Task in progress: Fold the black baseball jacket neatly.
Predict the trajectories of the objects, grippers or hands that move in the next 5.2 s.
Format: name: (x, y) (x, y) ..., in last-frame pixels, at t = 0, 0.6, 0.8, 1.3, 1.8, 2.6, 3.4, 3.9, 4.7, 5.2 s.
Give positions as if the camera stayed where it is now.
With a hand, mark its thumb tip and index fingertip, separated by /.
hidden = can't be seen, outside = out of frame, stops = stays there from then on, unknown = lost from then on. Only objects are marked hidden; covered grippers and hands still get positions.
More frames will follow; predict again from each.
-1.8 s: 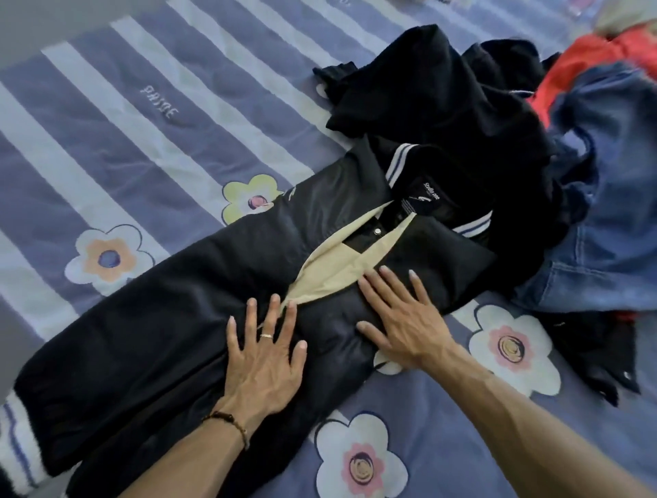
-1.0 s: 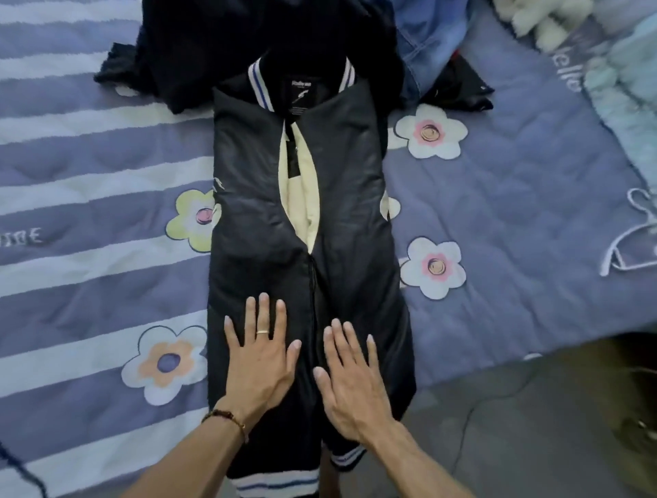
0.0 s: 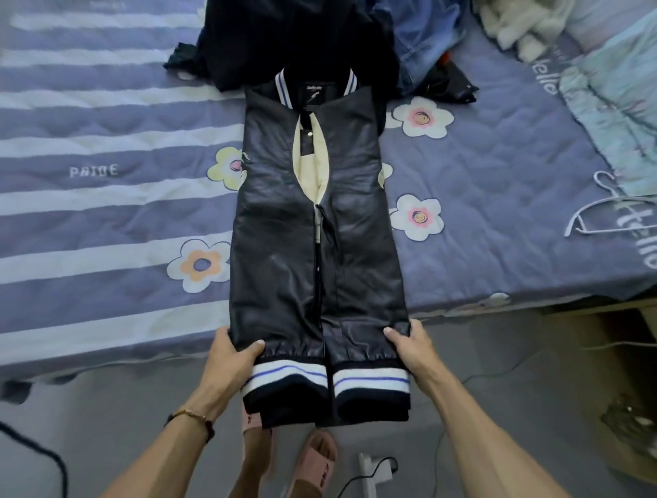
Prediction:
black baseball jacket: (316, 246) (312, 199) (311, 195) (312, 194) (312, 194) (350, 217) (308, 149) stops
left hand: (262, 343)/(245, 331) (258, 246)/(243, 257) (256, 238)/(242, 256) (282, 237)/(296, 222) (277, 251)/(282, 231) (333, 221)/(368, 205) (258, 122)/(275, 148) (240, 159)/(246, 185) (260, 173)/(242, 165) (263, 157)/(249, 145)
right hand: (379, 334)/(390, 330) (374, 240)/(393, 245) (378, 230)/(388, 248) (321, 236)/(321, 216) (327, 274)/(320, 260) (412, 273)/(397, 268) (332, 106)/(336, 85) (345, 99)/(356, 120) (357, 136)/(359, 110) (362, 134)/(366, 102)

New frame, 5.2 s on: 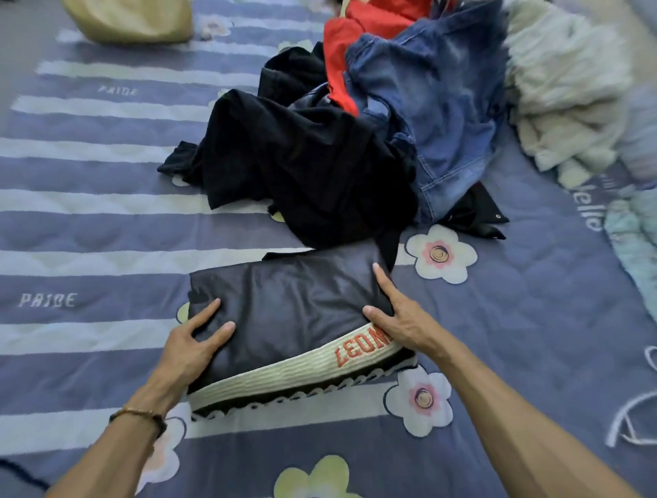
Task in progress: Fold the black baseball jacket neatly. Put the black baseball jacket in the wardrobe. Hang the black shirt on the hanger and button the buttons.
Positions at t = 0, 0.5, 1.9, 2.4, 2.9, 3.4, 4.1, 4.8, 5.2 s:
black baseball jacket: (296, 329) outside hidden hidden hidden hidden hidden hidden hidden
left hand: (236, 327)/(225, 301) (478, 473)/(486, 402) unknown
right hand: (365, 305)/(375, 261) outside unknown

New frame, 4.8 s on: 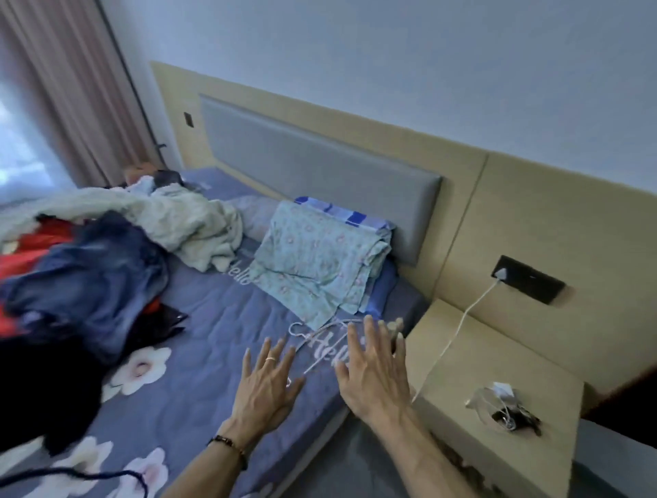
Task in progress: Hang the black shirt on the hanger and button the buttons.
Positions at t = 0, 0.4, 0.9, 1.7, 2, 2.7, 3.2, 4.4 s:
black button-up shirt: (46, 395) (46, 395) (46, 395) (46, 395) (8, 396) (79, 381) (149, 411) (231, 369)
white plastic hanger: (320, 344) (320, 344) (320, 344) (320, 344) (320, 344) (320, 344) (320, 344) (283, 323)
left hand: (301, 373)/(285, 371) (77, 439)/(71, 435) (56, 409)/(41, 395) (28, 446)/(21, 424) (21, 449)/(5, 415) outside (135, 363)/(164, 343) (261, 293)/(254, 298)
right hand: (334, 372)/(351, 341) (126, 373)/(152, 347) (85, 381)/(94, 371) (75, 405)/(90, 374) (30, 399)/(24, 391) (62, 278)/(62, 290) (147, 349)/(135, 347) (262, 306)/(265, 310)

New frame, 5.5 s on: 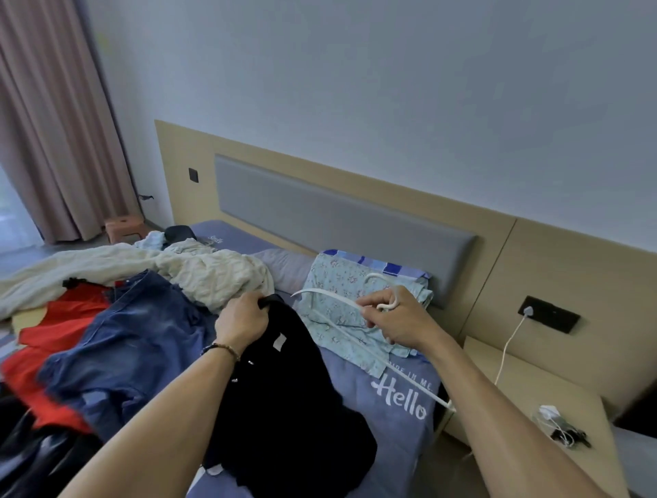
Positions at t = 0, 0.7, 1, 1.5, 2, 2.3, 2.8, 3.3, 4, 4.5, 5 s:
black button-up shirt: (287, 411) (299, 392) (288, 393) (272, 398) (284, 414) (295, 420) (298, 424) (327, 423) (334, 422) (312, 410) (301, 408)
white plastic hanger: (375, 334) (339, 338) (331, 320) (304, 292) (301, 293) (311, 296) (309, 310) (320, 298) (321, 292) (314, 281) (311, 274)
left hand: (265, 305)/(265, 308) (317, 273)/(318, 277) (322, 282)/(306, 278) (278, 256)/(254, 260) (276, 262)/(252, 276) (282, 269)/(260, 295) (293, 285)/(271, 299) (239, 332)/(271, 309) (308, 310)/(312, 329) (304, 296)/(310, 312) (296, 288)/(304, 306)
right hand: (363, 306)/(356, 302) (317, 292)/(336, 271) (352, 331)/(339, 324) (380, 330)/(397, 331) (353, 310)/(356, 283) (317, 369)/(306, 332) (306, 347)/(294, 342) (319, 329)/(314, 330) (316, 325)/(317, 325) (303, 301)/(305, 299) (307, 296)/(305, 289)

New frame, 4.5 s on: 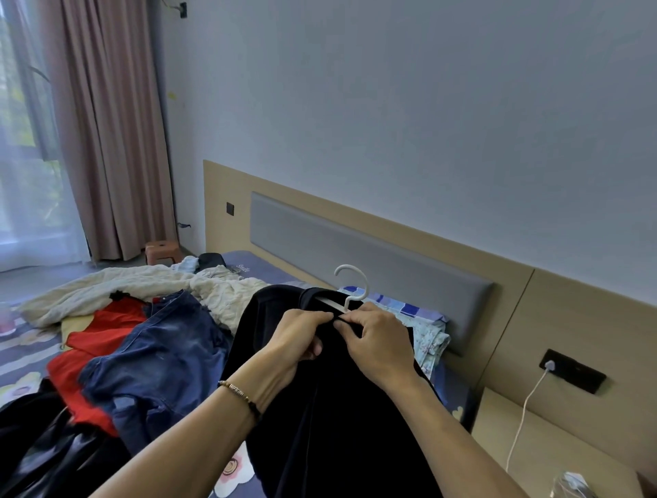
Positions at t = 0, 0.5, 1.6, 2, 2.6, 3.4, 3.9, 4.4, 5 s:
black button-up shirt: (334, 411) (325, 407) (363, 427) outside outside outside outside outside outside
white plastic hanger: (340, 305) (338, 298) (345, 321) (383, 348) (325, 392) (197, 489) stops
left hand: (333, 314)/(337, 327) (327, 306)/(333, 322) (319, 321)/(331, 302) (353, 364)/(349, 380) (296, 461)/(288, 477) outside outside outside outside
right hand: (333, 317)/(333, 317) (336, 314)/(335, 308) (362, 335)/(349, 345) (429, 354)/(421, 345) (367, 387)/(359, 383) (243, 490)/(239, 488) outside outside outside

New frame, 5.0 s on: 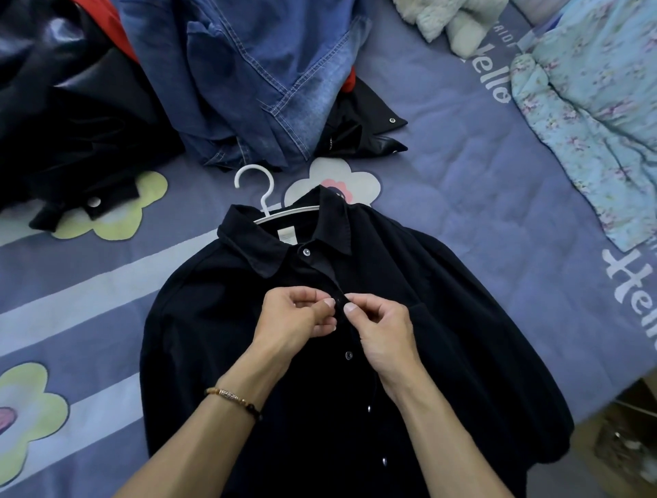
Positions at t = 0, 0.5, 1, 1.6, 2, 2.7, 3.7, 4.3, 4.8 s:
black button-up shirt: (347, 359) (345, 356) (347, 356) (345, 353) (346, 356) (350, 360) (352, 375) stops
left hand: (331, 302)/(332, 304) (331, 301)/(332, 302) (332, 300)/(336, 303) (331, 297)/(335, 298) (328, 295)/(335, 304) (327, 306)/(330, 293) (367, 352)/(365, 353) (358, 346)/(365, 349) (362, 348)/(357, 344)
right hand: (346, 303)/(342, 295) (342, 305)/(339, 299) (354, 297)/(349, 291) (341, 307)/(335, 299) (331, 301)/(335, 306) (354, 335)/(355, 328) (379, 351)/(376, 342) (370, 349)/(367, 350) (369, 348)/(365, 359)

